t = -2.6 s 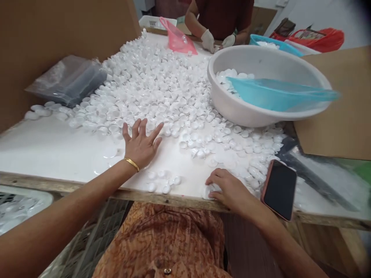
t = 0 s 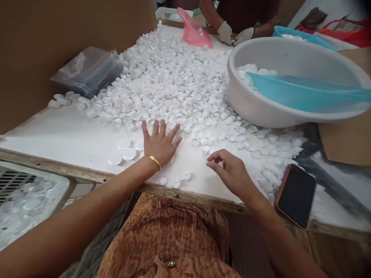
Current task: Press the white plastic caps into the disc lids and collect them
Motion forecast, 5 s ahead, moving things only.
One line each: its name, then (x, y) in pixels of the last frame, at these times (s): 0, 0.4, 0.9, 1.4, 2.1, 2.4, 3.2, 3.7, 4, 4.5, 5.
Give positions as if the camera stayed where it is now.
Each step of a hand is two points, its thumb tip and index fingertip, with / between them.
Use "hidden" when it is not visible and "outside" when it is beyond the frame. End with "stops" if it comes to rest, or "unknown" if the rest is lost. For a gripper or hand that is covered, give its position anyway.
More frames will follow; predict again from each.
white plastic disc lid: hidden (217, 176) (172, 163) hidden hidden hidden (159, 144) stops
left hand: (181, 138)/(180, 125) (150, 143)/(154, 139) (156, 155)/(155, 160) (170, 140)/(176, 129) (176, 141)/(185, 125) (174, 140)/(178, 124) (155, 144)/(155, 134) (173, 156)/(178, 149) (190, 154)/(196, 142) (206, 156)/(210, 141) (201, 152)/(203, 139)
right hand: (207, 164)/(208, 164) (218, 180)/(216, 176) (173, 161)/(172, 158) (171, 161)/(169, 158) (170, 155)/(170, 142) (146, 162)/(142, 139) (230, 181)/(229, 172) (186, 172)/(192, 173) (187, 173)/(192, 174) (192, 178)/(191, 175) (196, 182)/(192, 180)

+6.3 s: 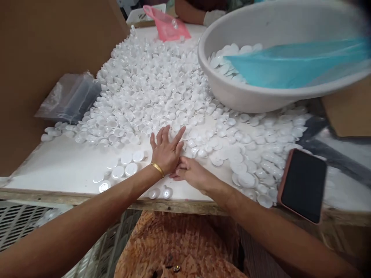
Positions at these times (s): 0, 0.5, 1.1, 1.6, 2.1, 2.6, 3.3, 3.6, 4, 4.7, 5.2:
white plastic disc lid: hidden hidden (154, 174) (148, 182) (143, 190) (149, 193) (152, 170) stops
white disc lid with cap: hidden hidden hidden hidden hidden hidden (137, 156) (139, 156) (149, 156) (157, 164) (153, 166)
left hand: (182, 144)/(184, 129) (163, 148)/(163, 134) (143, 162)/(146, 152) (143, 187)/(140, 161) (138, 195)/(139, 174) (143, 199)/(146, 180) (139, 160)/(141, 149) (139, 161)/(143, 146) (150, 163)/(153, 147) (153, 163)/(161, 156) (151, 166)/(154, 164)
right hand: (175, 172)/(171, 167) (167, 183)/(163, 172) (149, 182)/(153, 173) (152, 182)/(137, 174) (146, 190)/(131, 184) (150, 196)/(140, 192) (151, 167)/(151, 159) (146, 160)/(144, 152) (151, 157)/(152, 152) (154, 169)/(157, 166) (151, 170)/(153, 166)

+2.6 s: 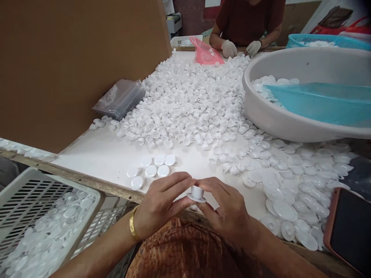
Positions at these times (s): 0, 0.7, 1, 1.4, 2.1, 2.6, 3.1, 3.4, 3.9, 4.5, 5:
white plastic disc lid: (197, 196) (186, 174) stops
white disc lid with cap: hidden (174, 158) (185, 158) (195, 160) (200, 169) (199, 171) (201, 163) (199, 173) hidden hidden hidden
white disc lid with cap: hidden hidden hidden hidden hidden hidden hidden (169, 160) (198, 162) (190, 168) (189, 188)
left hand: (193, 200)/(199, 183) (176, 162)/(178, 152) (186, 163)/(188, 150) (197, 167)/(196, 152) (199, 168)/(203, 162) (199, 171)/(199, 169) (177, 163)/(177, 149) (176, 160)/(177, 151) (195, 161)/(196, 154) (187, 167)/(186, 159) (191, 189)/(188, 190)
right hand: (199, 199)/(194, 192) (189, 172)/(187, 164) (194, 164)/(190, 156) (199, 161)/(197, 158) (199, 174)/(198, 171) (197, 174)/(196, 171) (198, 164)/(199, 157) (198, 170)/(197, 164) (194, 163)/(194, 157) (184, 174)/(190, 161) (185, 192)/(189, 187)

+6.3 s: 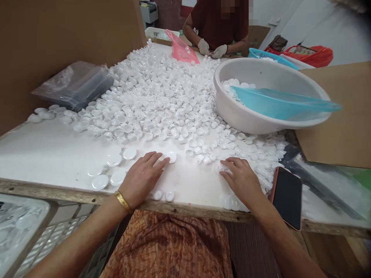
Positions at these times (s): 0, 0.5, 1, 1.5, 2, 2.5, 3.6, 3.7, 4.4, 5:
white plastic disc lid: hidden (219, 185) (184, 178) (175, 173) (174, 173) hidden (176, 181) (178, 171) (152, 194) (155, 194)
left hand: (161, 169)/(170, 160) (152, 177)/(158, 171) (177, 185)/(174, 181) (174, 169)/(174, 169) (175, 168)/(175, 164) (184, 152)/(194, 135) (173, 144)/(176, 133) (173, 153)/(177, 144) (148, 198)/(152, 184) (153, 196)/(158, 184)
right hand: (224, 170)/(222, 163) (209, 180)/(205, 178) (187, 173)/(188, 174) (176, 169)/(179, 171) (179, 172)/(179, 167) (182, 178)/(180, 175) (173, 183)/(177, 175) (176, 176)/(179, 168) (160, 193)/(148, 187) (160, 192)/(152, 187)

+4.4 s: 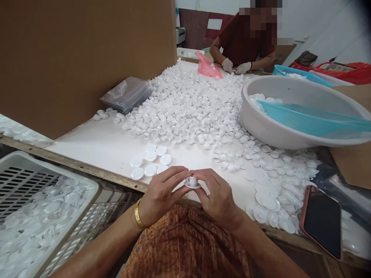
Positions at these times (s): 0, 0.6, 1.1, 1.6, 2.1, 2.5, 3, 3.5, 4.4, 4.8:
white plastic disc lid: (192, 184) (192, 185) (177, 164) stops
white plastic disc lid: hidden hidden hidden (264, 194) (206, 184) (203, 184) (203, 184) hidden hidden (206, 187)
left hand: (189, 187)/(195, 175) (192, 185)/(196, 177) (181, 160)/(172, 160) (202, 183)/(201, 183) (204, 180)/(205, 185) (201, 183)/(201, 179) (202, 185)/(200, 180) (224, 165)/(233, 153) (222, 158)/(222, 145) (207, 149)/(207, 139)
right hand: (197, 184)/(191, 177) (196, 185)/(190, 179) (253, 193)/(249, 189) (267, 194)/(262, 194) (211, 187)/(204, 185) (206, 192)/(201, 179) (205, 187)/(204, 179) (217, 198)/(220, 197) (216, 192)/(217, 181) (205, 188)/(206, 183)

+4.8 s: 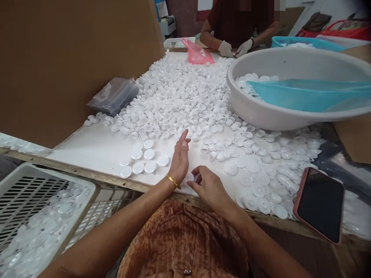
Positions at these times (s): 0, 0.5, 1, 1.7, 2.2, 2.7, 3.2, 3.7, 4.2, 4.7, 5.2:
white plastic disc lid: (189, 180) (168, 183) (114, 210) outside (84, 256) (165, 174) hidden hidden hidden hidden hidden
bunch of white capped lids: (142, 158) (142, 158) (142, 158) (142, 158) (142, 158) (142, 158) (149, 161) (146, 159) (140, 156) (42, 216) hidden
left hand: (185, 142)/(188, 131) (172, 198)/(172, 167) (118, 213)/(111, 200) outside/(35, 277) (80, 264)/(75, 252) (129, 182)/(127, 150) (143, 179)/(142, 144) (145, 168)/(139, 144) (141, 158)/(136, 141) (34, 221)/(36, 205) (45, 183)/(51, 175)
right hand: (191, 181)/(192, 176) (180, 186)/(173, 189) (130, 209)/(108, 201) outside (106, 257)/(83, 248) (165, 171)/(167, 165) (156, 180)/(155, 144) (150, 174)/(143, 146) (142, 167)/(136, 141) (34, 228)/(32, 199) (99, 186)/(87, 184)

